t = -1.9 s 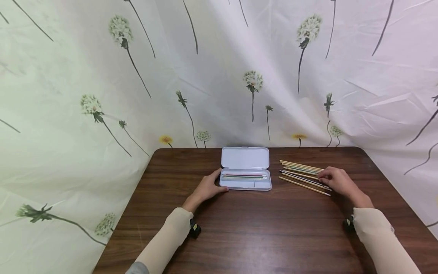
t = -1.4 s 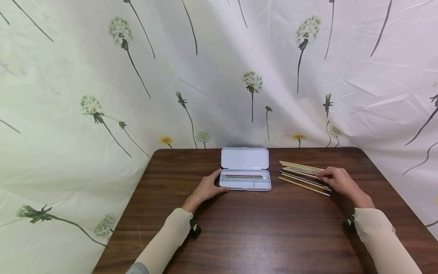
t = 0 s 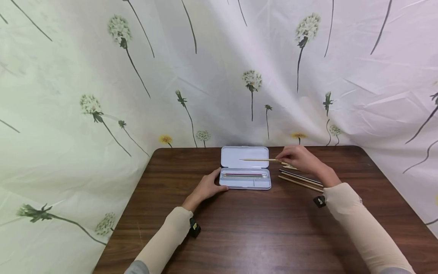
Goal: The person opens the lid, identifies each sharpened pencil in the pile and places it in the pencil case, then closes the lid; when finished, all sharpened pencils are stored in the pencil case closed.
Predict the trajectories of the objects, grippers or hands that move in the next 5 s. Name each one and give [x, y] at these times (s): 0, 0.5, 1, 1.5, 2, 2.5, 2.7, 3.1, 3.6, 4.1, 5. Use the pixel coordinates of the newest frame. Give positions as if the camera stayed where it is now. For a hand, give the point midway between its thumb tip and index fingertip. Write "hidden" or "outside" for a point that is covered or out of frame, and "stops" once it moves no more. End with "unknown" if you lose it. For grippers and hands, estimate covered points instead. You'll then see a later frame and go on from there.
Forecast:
orange-yellow sharpened pencil: [260, 160] [247, 164] [244, 171] stops
right hand: [269, 160] [254, 163] [248, 169] [247, 173] [247, 172] [255, 164] [263, 161] [280, 159] [300, 160] [314, 163] [318, 173]

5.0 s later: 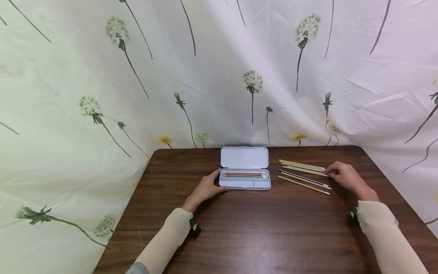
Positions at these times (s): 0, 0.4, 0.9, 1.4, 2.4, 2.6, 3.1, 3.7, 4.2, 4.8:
teal sharpened pencil: [305, 170] [305, 172] [306, 170] [307, 170] [268, 157] [259, 157] [247, 163] [244, 170] stops
right hand: [318, 173] [315, 175] [314, 174] [315, 174] [276, 157] [267, 158] [253, 162] [249, 168] [248, 171] [248, 172]

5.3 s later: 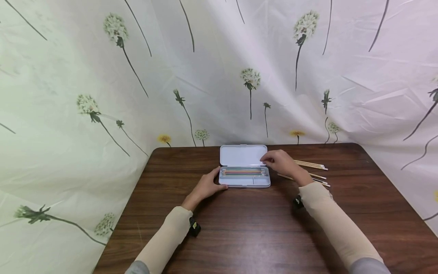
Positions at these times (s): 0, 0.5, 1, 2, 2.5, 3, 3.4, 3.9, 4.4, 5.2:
yellow sharpened pencil: [302, 172] [302, 172] [302, 172] [302, 172] [301, 170] [299, 168] [290, 162] [273, 160] [252, 160] [244, 169]
right hand: [254, 162] [273, 157] [297, 158] [307, 175] [307, 175] [307, 172] [300, 165] [282, 162] [261, 161] [251, 168]

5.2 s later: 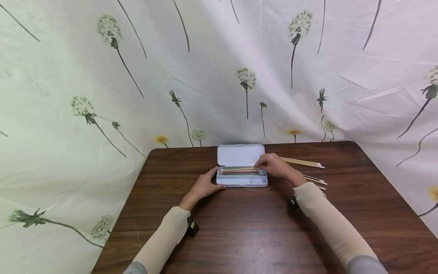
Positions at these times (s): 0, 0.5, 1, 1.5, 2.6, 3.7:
pale blue hinged pencil case: [242, 166] [242, 166] [242, 166] [242, 166] [242, 167] [242, 175]
right hand: [248, 168] [246, 172] [245, 171] [244, 155] [233, 149] [227, 183]

